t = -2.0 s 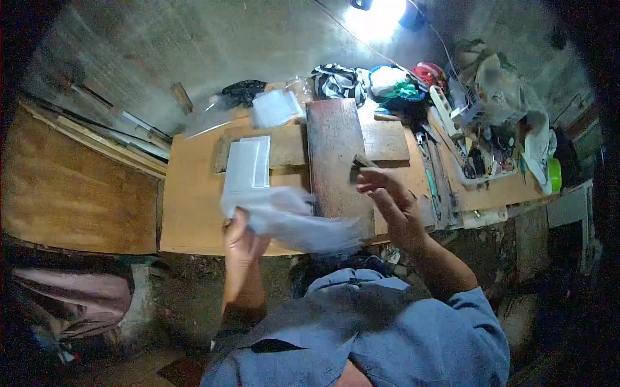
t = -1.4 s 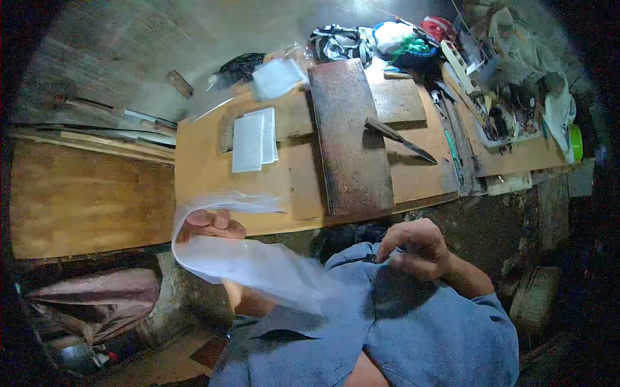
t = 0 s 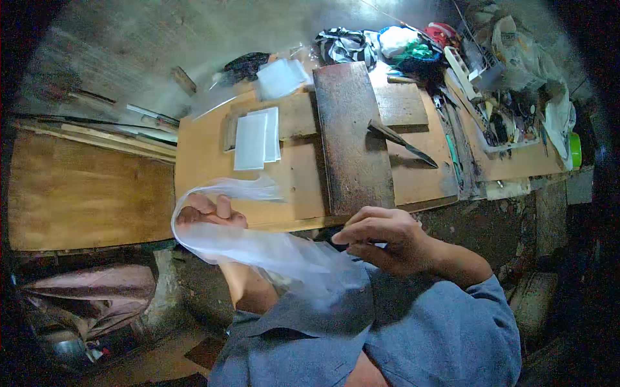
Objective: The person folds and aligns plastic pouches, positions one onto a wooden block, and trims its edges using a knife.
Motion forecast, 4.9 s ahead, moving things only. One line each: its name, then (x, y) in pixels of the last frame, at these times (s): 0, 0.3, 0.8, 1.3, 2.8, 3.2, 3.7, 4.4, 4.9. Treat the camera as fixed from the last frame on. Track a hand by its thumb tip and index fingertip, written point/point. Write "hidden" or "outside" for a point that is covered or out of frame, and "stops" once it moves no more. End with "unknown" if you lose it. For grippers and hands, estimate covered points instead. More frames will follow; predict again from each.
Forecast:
bunch of long clear plastic pouches: (242, 247) (246, 248) (244, 250) (243, 249) (242, 238) (250, 233) (278, 214) (284, 172) (297, 149)
left hand: (177, 229)/(178, 225) (177, 230)/(179, 228) (178, 228)/(178, 231) (179, 224)/(179, 220) (188, 231)/(179, 219) (200, 222)/(191, 214) (200, 209)/(206, 188) (227, 170)/(243, 154) (278, 142)/(281, 136)
right hand: (354, 249)/(341, 237) (346, 265)/(329, 253) (334, 275)/(318, 257) (326, 281)/(310, 262) (323, 240)/(318, 217) (320, 236)/(314, 221) (344, 216)/(342, 213) (514, 138)/(508, 139) (392, 209)/(388, 186)

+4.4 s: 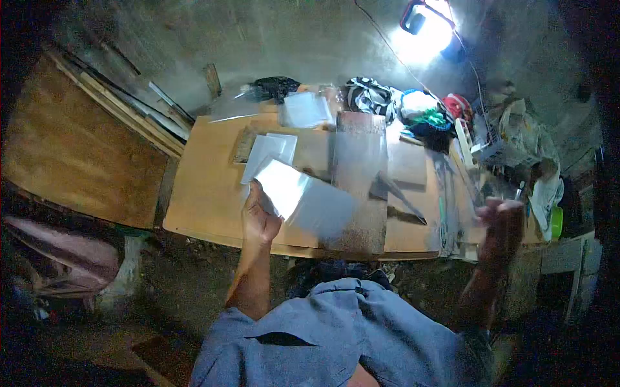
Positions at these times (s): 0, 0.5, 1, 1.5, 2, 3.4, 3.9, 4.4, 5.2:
bunch of long clear plastic pouches: (302, 198) (324, 181) (365, 218) (353, 216) (352, 216) (359, 216) (365, 231) (362, 212) (369, 196)
left hand: (252, 181)/(268, 171) (312, 170)/(311, 166) (332, 196)/(355, 210) (338, 200)/(347, 204) (346, 204)/(344, 197) (292, 207)/(289, 196) (292, 212)/(301, 217) (331, 205)/(332, 197) (367, 192)/(369, 185)
right hand: (501, 206)/(496, 207) (409, 244)/(409, 226) (374, 144)/(368, 120) (383, 188)/(386, 181) (361, 232)/(367, 217) (433, 237)/(429, 230) (444, 237)/(433, 229) (382, 226)/(401, 195) (383, 190)/(384, 179)

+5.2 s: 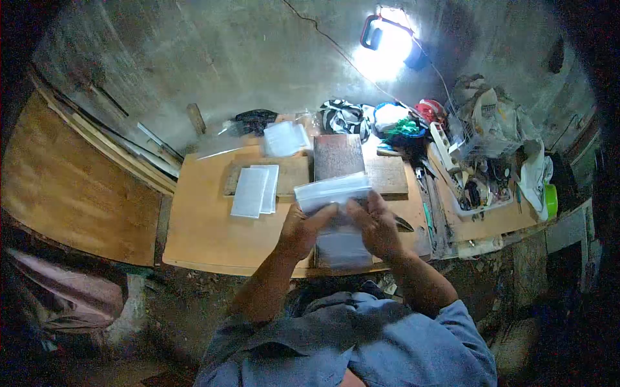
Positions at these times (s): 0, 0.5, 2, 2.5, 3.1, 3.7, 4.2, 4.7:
bunch of long clear plastic pouches: (337, 211) (332, 217) (326, 227) (323, 225) (322, 227) (322, 226) (321, 228) (318, 232)
left hand: (334, 208)/(336, 201) (326, 215)/(328, 206) (326, 227)/(326, 222) (324, 227)/(325, 221) (321, 228)/(324, 219) (321, 227)/(322, 218) (320, 228)/(322, 223) (315, 230)/(318, 224)
right hand: (350, 204)/(350, 194) (352, 213)/(360, 193) (346, 217)/(340, 205) (336, 228)/(345, 208) (332, 232)/(338, 215) (330, 224)/(336, 213) (336, 218)/(344, 192) (337, 221)/(332, 211)

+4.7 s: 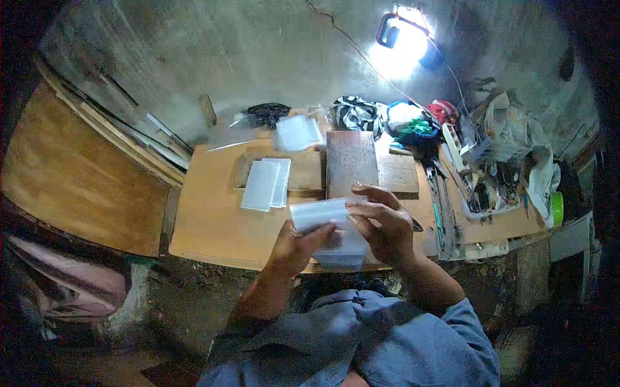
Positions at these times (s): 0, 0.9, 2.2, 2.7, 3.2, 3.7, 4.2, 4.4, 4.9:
bunch of long clear plastic pouches: (334, 227) (334, 227) (333, 225) (307, 209) (308, 211) (331, 215) (352, 234) (350, 227) (346, 226)
left hand: (331, 226)/(333, 220) (335, 226)/(334, 221) (331, 225)/(333, 213) (287, 196)/(285, 186) (241, 195)/(250, 188) (258, 218)/(255, 211) (284, 237)/(284, 232) (291, 236)/(289, 225) (326, 221)/(329, 216)
right hand: (354, 217)/(351, 206) (347, 220)/(348, 212) (343, 208)/(361, 168) (342, 239)/(346, 207) (385, 228)/(389, 214) (410, 223)/(409, 222) (433, 226)/(421, 221) (420, 229)/(414, 224) (355, 230)/(357, 199)

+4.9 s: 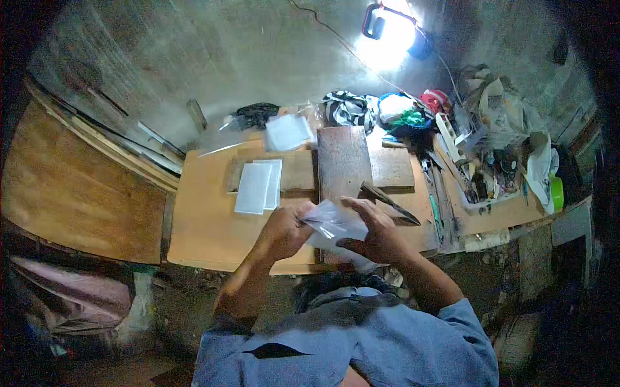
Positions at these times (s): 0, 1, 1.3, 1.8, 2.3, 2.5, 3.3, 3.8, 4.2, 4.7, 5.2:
bunch of long clear plastic pouches: (337, 228) (330, 204) (323, 206) (321, 204) (292, 202) (273, 216) (274, 248) (275, 258) (273, 259) (269, 263) (266, 267)
left hand: (316, 224)/(319, 219) (328, 205)/(331, 200) (315, 207)/(319, 197) (311, 208)/(313, 197) (266, 194)/(265, 181) (220, 200)/(229, 184) (167, 225)/(168, 215) (164, 228)/(164, 224) (163, 228)/(163, 225) (161, 233)/(159, 227) (163, 238)/(161, 226)
right hand: (346, 233)/(346, 201) (348, 192)/(346, 188) (354, 201)/(351, 199) (348, 203)/(350, 200) (332, 232)/(332, 220) (342, 245)/(344, 238) (351, 269)/(353, 255) (360, 282)/(368, 261) (361, 285)/(364, 276) (374, 283)/(364, 265) (371, 269)/(363, 260)

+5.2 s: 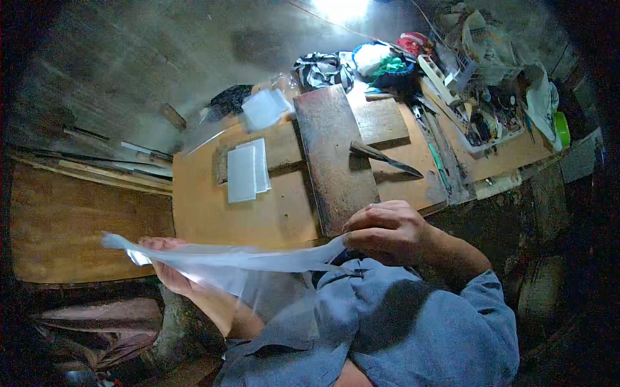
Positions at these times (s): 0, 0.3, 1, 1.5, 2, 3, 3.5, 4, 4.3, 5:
bunch of long clear plastic pouches: (247, 263) (246, 268) (257, 238) (250, 216) (213, 191) (303, 194) (294, 189) (266, 191) (273, 195) (335, 208)
left hand: (151, 253)/(146, 243) (151, 253)/(143, 241) (179, 234)/(182, 221) (206, 209)/(213, 203) (187, 186)/(189, 178) (284, 188)/(292, 177) (297, 192)/(304, 183) (225, 189)/(233, 175) (197, 196)/(208, 177) (270, 225)/(267, 222)
right hand: (362, 246)/(350, 238) (360, 246)/(349, 234) (370, 230)/(371, 220) (411, 190)/(408, 190) (453, 141)/(451, 134) (308, 139)/(315, 134) (304, 167)/(318, 125) (334, 213)/(331, 183) (365, 194)/(367, 171) (411, 187)/(409, 182)

